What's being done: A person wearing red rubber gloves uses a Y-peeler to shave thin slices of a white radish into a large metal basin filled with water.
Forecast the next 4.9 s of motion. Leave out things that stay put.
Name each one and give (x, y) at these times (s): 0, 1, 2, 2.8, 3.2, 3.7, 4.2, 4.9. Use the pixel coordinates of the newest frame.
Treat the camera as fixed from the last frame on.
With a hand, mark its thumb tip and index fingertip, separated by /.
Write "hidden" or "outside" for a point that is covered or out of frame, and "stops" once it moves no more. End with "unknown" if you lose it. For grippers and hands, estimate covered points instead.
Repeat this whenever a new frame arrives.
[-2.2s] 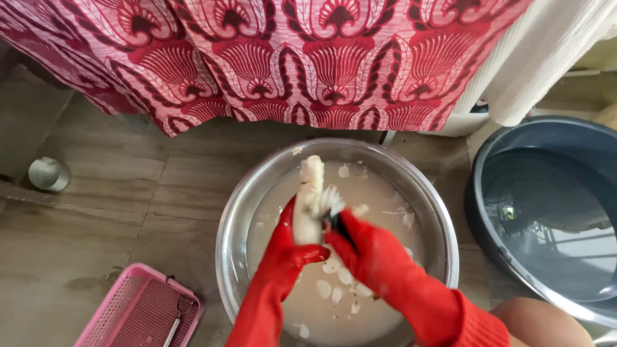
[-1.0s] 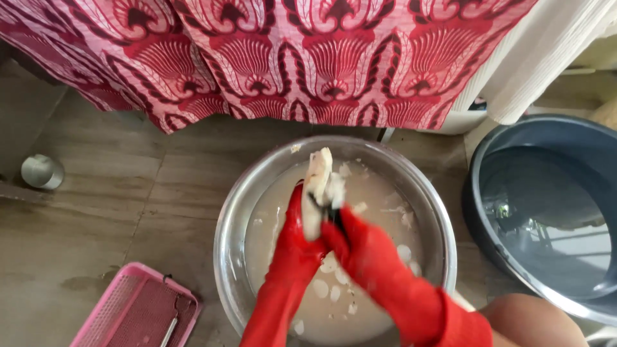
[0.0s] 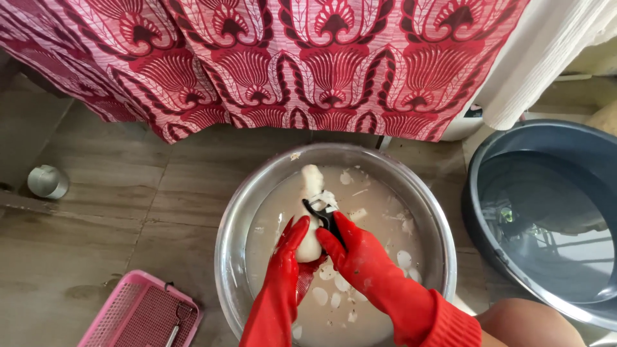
white radish: (310, 216) (301, 215) (303, 212) (317, 209) (317, 215) (314, 204) (306, 202) (309, 209)
black Y-peeler: (326, 219) (320, 231) (323, 236) (345, 201) (345, 197) (330, 233) (330, 223) (338, 205)
left hand: (311, 223)/(312, 201) (304, 223)/(309, 202) (310, 222)/(299, 192) (330, 252)/(311, 192) (330, 253)/(309, 192) (325, 239)/(302, 190) (316, 227)/(317, 201) (319, 255)/(321, 223)
right hand: (322, 231)/(326, 239) (320, 236)/(319, 239) (321, 246)/(327, 249) (333, 220)/(335, 227) (335, 215)/(337, 219) (324, 242)/(332, 247) (320, 246)/(327, 240) (329, 229)/(334, 231)

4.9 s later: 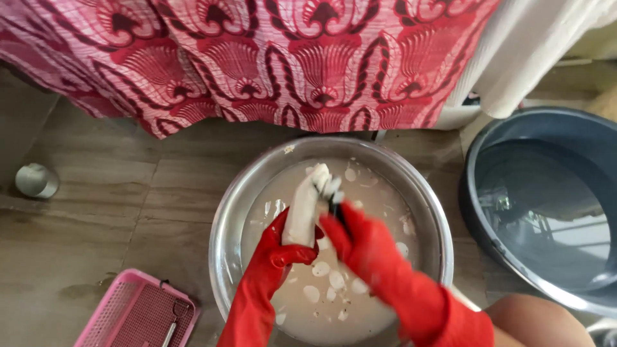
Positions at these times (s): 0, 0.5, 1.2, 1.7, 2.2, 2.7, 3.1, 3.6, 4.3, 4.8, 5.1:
white radish: (303, 207) (281, 245) (298, 280) (318, 239) (327, 247) (317, 236) (323, 228) (336, 244) (311, 240) (295, 233) (310, 239)
black Y-peeler: (333, 202) (376, 236) (371, 272) (364, 217) (352, 236) (333, 281) (341, 256) (361, 243) (334, 253) (325, 281) (334, 243)
left hand: (313, 255)/(316, 221) (291, 262)/(279, 251) (297, 287)/(302, 274) (330, 274)/(335, 245) (346, 289)/(335, 249) (317, 256)/(314, 260) (329, 259)/(304, 232) (343, 267)/(336, 238) (299, 241)/(313, 232) (287, 240)/(288, 219) (308, 228)/(324, 237)
right hand: (324, 228)/(329, 230) (367, 242)/(375, 249) (368, 273)/(368, 270) (365, 232)/(361, 232) (350, 262)/(345, 249) (330, 296)/(338, 267) (335, 283)/(340, 266) (350, 253)/(349, 268) (335, 286)/(336, 254) (327, 308)/(328, 271) (330, 273)/(332, 235)

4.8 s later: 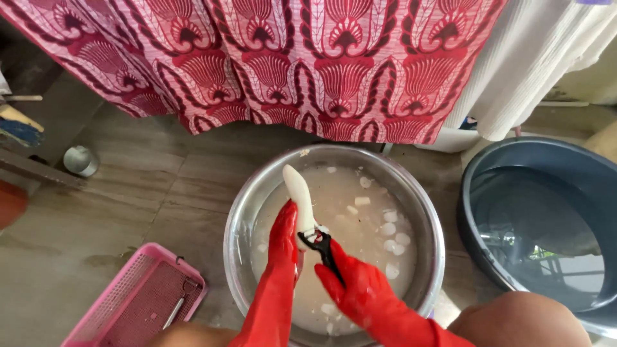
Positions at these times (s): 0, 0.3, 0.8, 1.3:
white radish: (303, 206) (315, 209) (308, 205) (327, 213)
black Y-peeler: (324, 248) (334, 215) (323, 249) (346, 205)
left hand: (296, 208)/(298, 197) (314, 198)/(326, 211) (302, 214)/(301, 198) (335, 246)/(329, 197)
right hand: (323, 267)/(327, 241) (329, 237)/(333, 210) (322, 265)/(328, 232) (342, 226)/(351, 209)

